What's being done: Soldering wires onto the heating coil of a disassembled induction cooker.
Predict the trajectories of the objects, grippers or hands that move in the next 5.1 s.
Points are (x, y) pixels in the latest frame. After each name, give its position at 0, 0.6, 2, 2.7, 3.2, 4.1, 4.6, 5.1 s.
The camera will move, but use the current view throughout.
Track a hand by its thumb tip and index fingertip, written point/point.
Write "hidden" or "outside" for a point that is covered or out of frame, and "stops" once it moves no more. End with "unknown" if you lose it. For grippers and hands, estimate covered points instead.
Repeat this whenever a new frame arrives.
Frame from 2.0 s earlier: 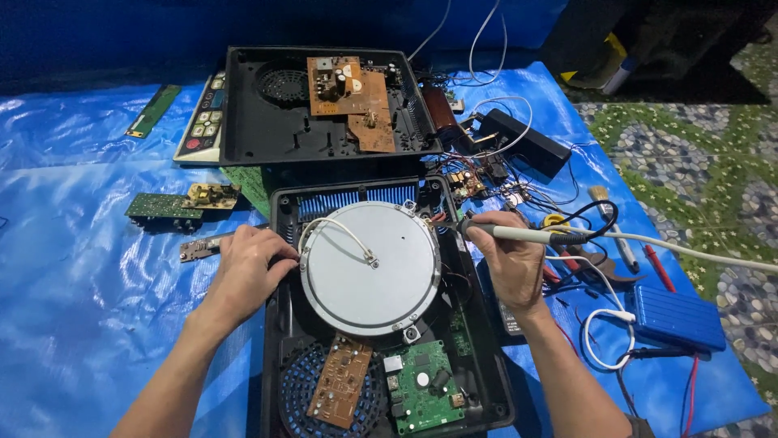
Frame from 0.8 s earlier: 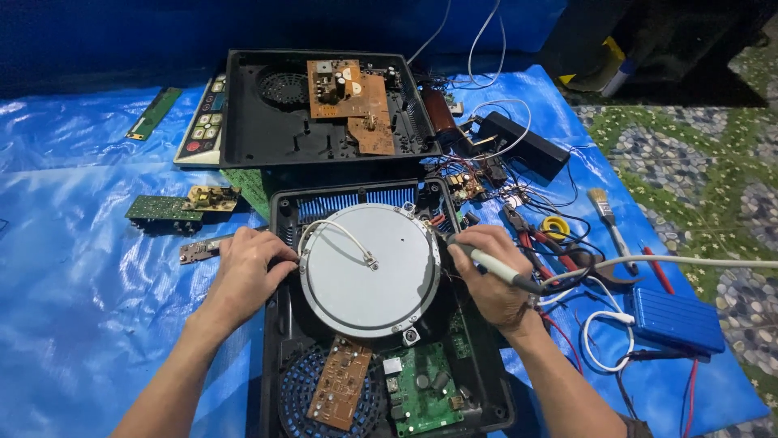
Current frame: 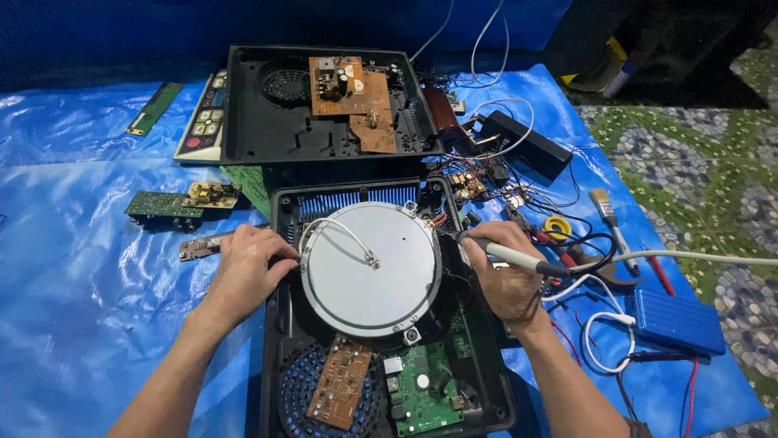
gray and white soldering iron: (502, 253) (496, 254) (535, 234) (539, 231) (535, 230) (525, 233) (522, 233) (519, 234)
right hand: (467, 235)/(469, 233) (450, 240)/(458, 232) (502, 220)/(495, 233) (513, 216)/(504, 232) (508, 216)/(501, 230) (488, 222)/(488, 226) (485, 224)/(485, 224) (482, 225)/(483, 223)

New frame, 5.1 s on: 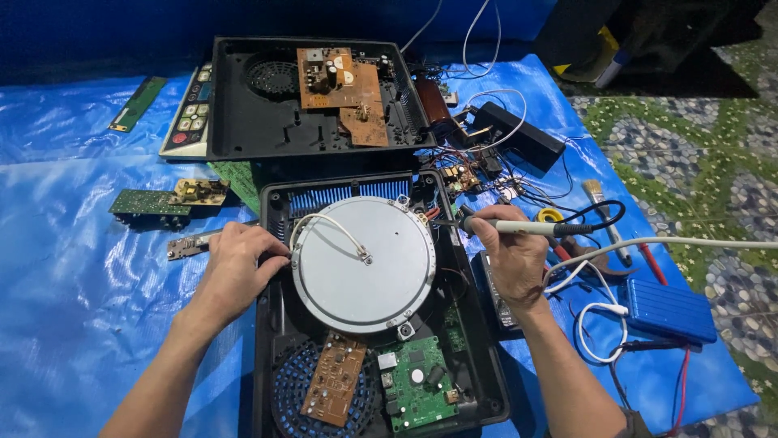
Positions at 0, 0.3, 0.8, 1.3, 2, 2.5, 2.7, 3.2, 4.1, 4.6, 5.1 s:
gray and white soldering iron: (512, 226) (510, 227) (522, 230) (484, 196) (448, 209) (444, 210) (443, 210) (452, 206) (443, 238) (456, 219) (465, 213)
right hand: (474, 218)/(476, 217) (471, 220)/(474, 218) (482, 217)/(483, 221) (463, 210)/(464, 209) (440, 228)/(443, 222) (439, 226)/(442, 225) (439, 225)/(442, 224) (446, 218)/(450, 221) (443, 262)/(443, 257) (446, 236)/(449, 237) (460, 223)/(467, 226)

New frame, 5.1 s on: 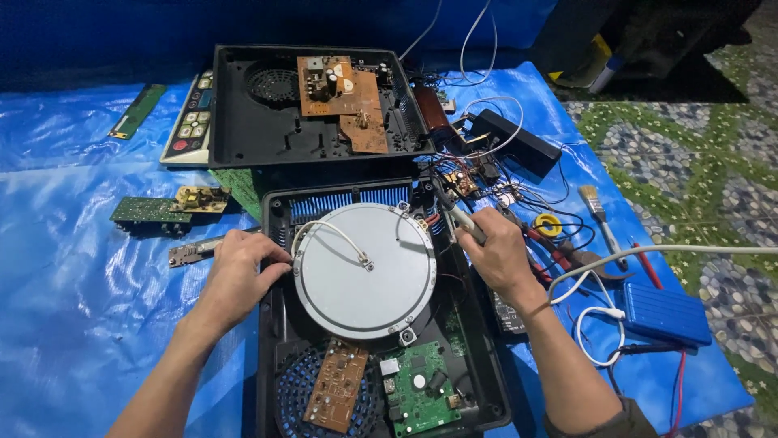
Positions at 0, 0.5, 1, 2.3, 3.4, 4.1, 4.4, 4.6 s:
gray and white soldering iron: (464, 220) (468, 218) (473, 212) (460, 229) (505, 225) (499, 230) stops
right hand: (460, 230)/(466, 233) (464, 230)/(473, 235) (467, 226)/(474, 234) (453, 249)/(463, 250) (483, 215)/(471, 211) (469, 221)/(461, 213) (465, 222)/(455, 215) (462, 222)/(453, 216)

